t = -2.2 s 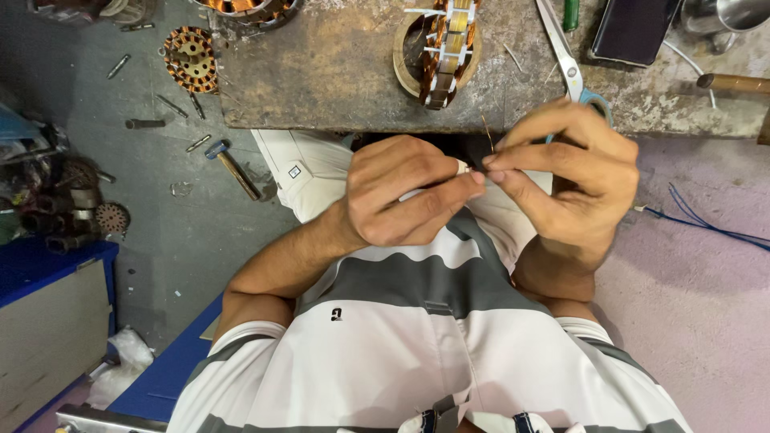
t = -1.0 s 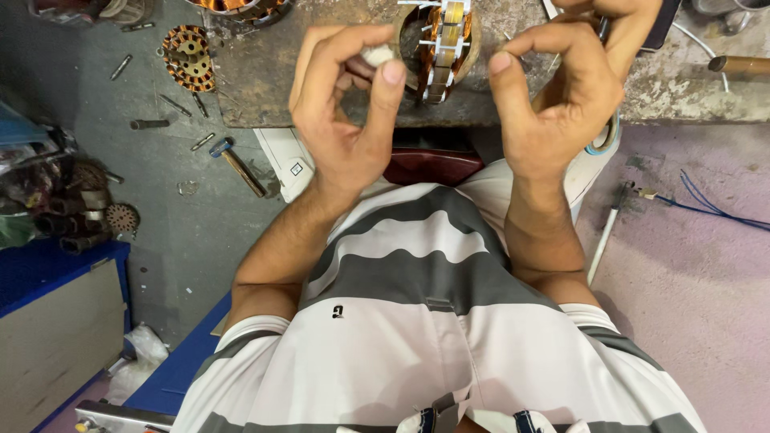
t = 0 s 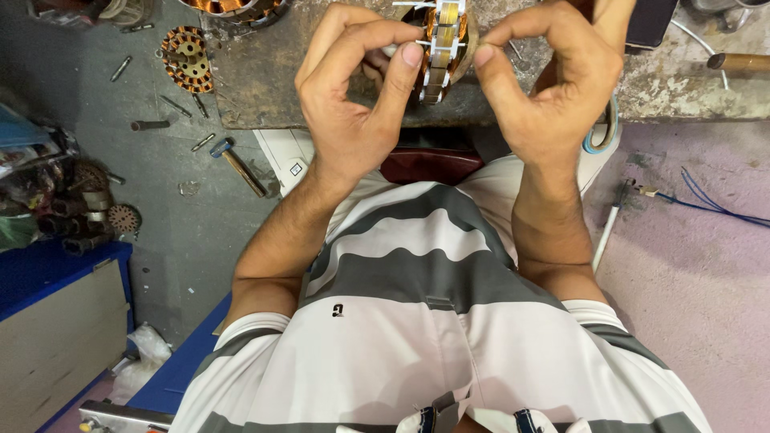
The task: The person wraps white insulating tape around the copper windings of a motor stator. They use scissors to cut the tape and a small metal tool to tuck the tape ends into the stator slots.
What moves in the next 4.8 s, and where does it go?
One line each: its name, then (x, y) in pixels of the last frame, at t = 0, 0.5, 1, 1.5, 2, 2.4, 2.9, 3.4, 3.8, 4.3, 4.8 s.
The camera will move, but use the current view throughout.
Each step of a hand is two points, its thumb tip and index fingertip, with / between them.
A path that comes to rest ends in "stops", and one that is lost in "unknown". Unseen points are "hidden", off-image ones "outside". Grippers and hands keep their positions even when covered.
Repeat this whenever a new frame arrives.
left hand: (415, 45)/(412, 33) (415, 45)/(409, 32) (417, 44)/(407, 34) (377, 37)/(369, 30) (402, 58)/(404, 27) (409, 44)/(409, 27) (403, 38)/(404, 26) (415, 41)/(395, 51) (403, 46)/(393, 44) (419, 39)/(395, 46) (425, 42)/(389, 46)
right hand: (477, 48)/(497, 51) (482, 44)/(495, 35) (462, 47)/(484, 13) (479, 39)/(460, 13) (495, 42)/(460, 17) (487, 34)/(459, 14) (485, 34)/(464, 16) (484, 37)/(463, 18) (482, 35)/(468, 17) (481, 35)/(470, 15) (502, 34)/(475, 21)

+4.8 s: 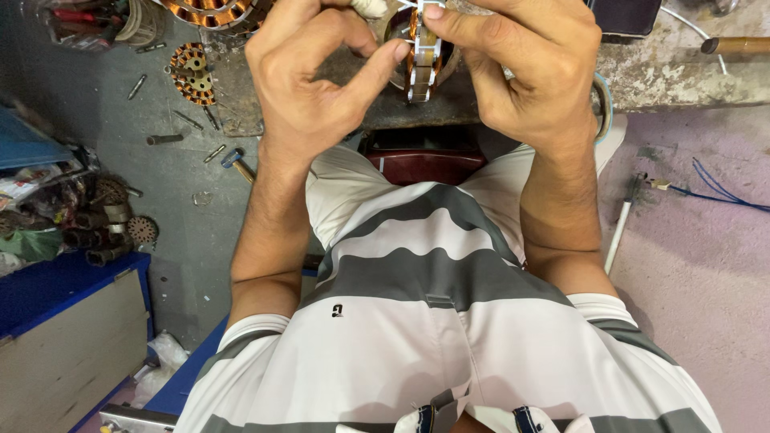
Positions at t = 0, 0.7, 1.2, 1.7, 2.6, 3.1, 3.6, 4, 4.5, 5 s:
copper-wound stator with pale core: (426, 45) (420, 46) (421, 47) (424, 39) (436, 21) (426, 17) (419, 16) (404, 23) (411, 26) (419, 20)
left hand: (399, 43)/(363, 49) (371, 45)/(355, 38) (370, 43)/(353, 33) (429, 107)/(394, 73) (378, 72)/outside (377, 63)/outside (421, 88)/(413, 39) (402, 66)/(402, 49) (405, 55)/(395, 48) (415, 60)/(419, 41)
right hand: (475, 30)/(443, 19) (401, 62)/(397, 38) (402, 60)/(407, 48) unknown

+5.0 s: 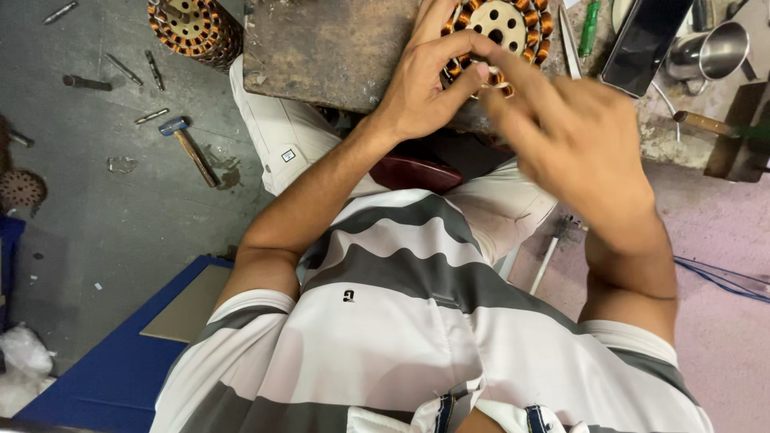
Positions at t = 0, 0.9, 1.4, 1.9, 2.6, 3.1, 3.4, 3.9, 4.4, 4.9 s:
left hand: (481, 71)/(492, 55) (487, 81)/(488, 71) (488, 81)/(488, 71) (488, 81)/(488, 72) (493, 79)/(490, 71) (493, 81)/(491, 71) (495, 80)/(492, 69) (497, 81)/(495, 79) (501, 81)/(500, 78) (504, 83)/(502, 80)
right hand: (526, 108)/(507, 97) (507, 81)/(502, 76) (512, 91)/(498, 72) (520, 76)/(514, 71) (534, 84)/(533, 79) (528, 96)/(532, 90) (538, 75)/(533, 63) (537, 72)/(535, 61) (528, 69)/(529, 57) (540, 71)/(540, 61)

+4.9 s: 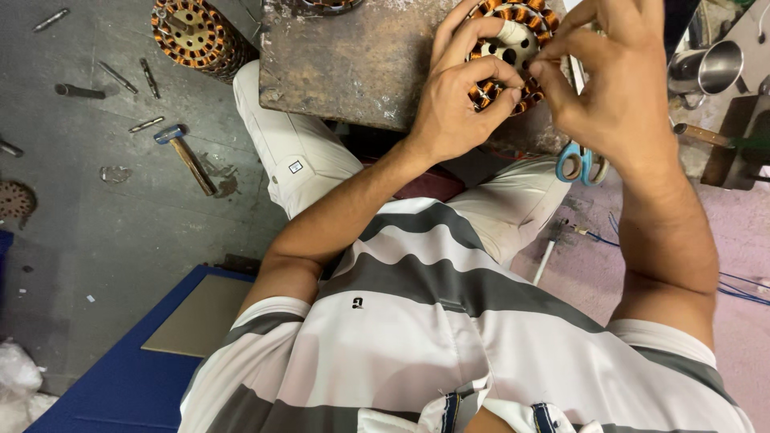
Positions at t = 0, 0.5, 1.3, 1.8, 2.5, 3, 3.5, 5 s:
copper-wound stator with pale core: (509, 55) (509, 57) (509, 62) (509, 64) (527, 52) (535, 53) (538, 53) outside
left hand: (510, 93)/(510, 90) (512, 92)/(512, 85) (528, 97)/(528, 87) (537, 95)/(534, 87) (546, 112)/(549, 106) (547, 117)/(548, 109) (552, 118)/(553, 106) (474, 52)/(462, 9)
right hand: (547, 83)/(548, 73) (557, 92)/(555, 82) (590, 119)/(590, 108) (582, 126)/(583, 119) (589, 114)/(593, 106) (571, 124)/(580, 121) (575, 139)/(579, 129) outside

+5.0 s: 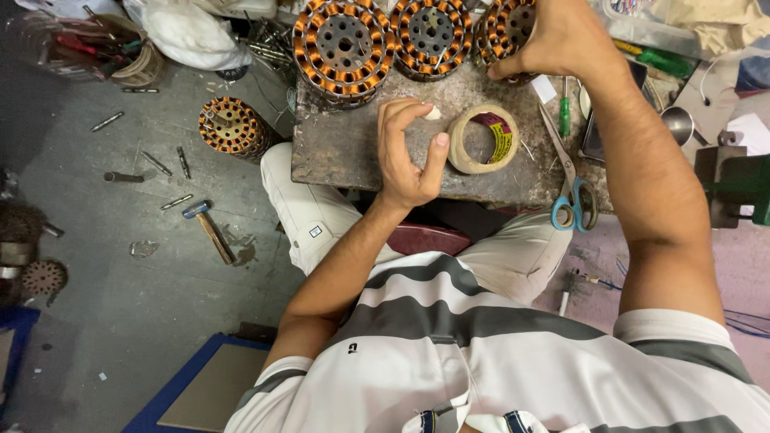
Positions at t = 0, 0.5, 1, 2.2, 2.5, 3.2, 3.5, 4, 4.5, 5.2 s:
copper-wound stator with pale core: (520, 29) (511, 61) (511, 61) (511, 61) hidden hidden hidden hidden hidden hidden
copper-wound stator with dark core: (343, 45) (343, 45) hidden (484, 132) (479, 129) (469, 130) (466, 130) (471, 134) (475, 133) (451, 134)
left hand: (441, 136)/(426, 107) (381, 100)/(317, 52) unknown
right hand: (494, 75)/outside (513, 123)/(587, 30) (455, 215)/(492, 168) (444, 191)/(506, 96) (446, 185)/(503, 97) (450, 191)/(489, 94) (451, 168)/(473, 138) (466, 166)/(479, 163) (517, 172)/(531, 165) (492, 154)/(503, 126)

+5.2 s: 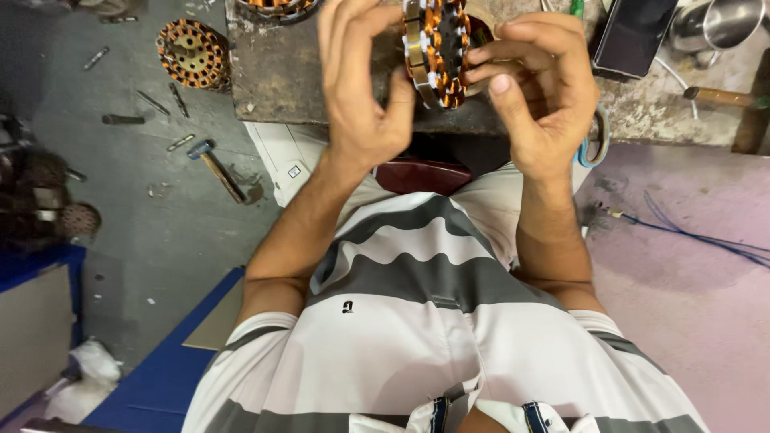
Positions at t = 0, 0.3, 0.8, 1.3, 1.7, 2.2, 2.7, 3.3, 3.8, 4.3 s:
copper-wound stator with dark core: (436, 48) (461, 41) (481, 43) (474, 42) (472, 42) (475, 40) (462, 54) (463, 59) (512, 51) (515, 45)
left hand: (402, 61)/(401, 17) (424, 69)/(430, 6) (452, 52)/(447, 34) (447, 34)/(440, 32) (443, 37)/(443, 46) (438, 37)/(439, 46) (443, 33)/(440, 20) (449, 51)/(445, 41) (501, 60)/(492, 30) (522, 105)/(515, 6)
right hand: (495, 72)/(511, 29) (494, 67)/(506, 17) (476, 98)/(521, 18) (469, 97)/(507, 29) (509, 68)/(518, 28) (520, 35)/outside (473, 7)/(427, 16) (480, 13)/(426, 19) unknown

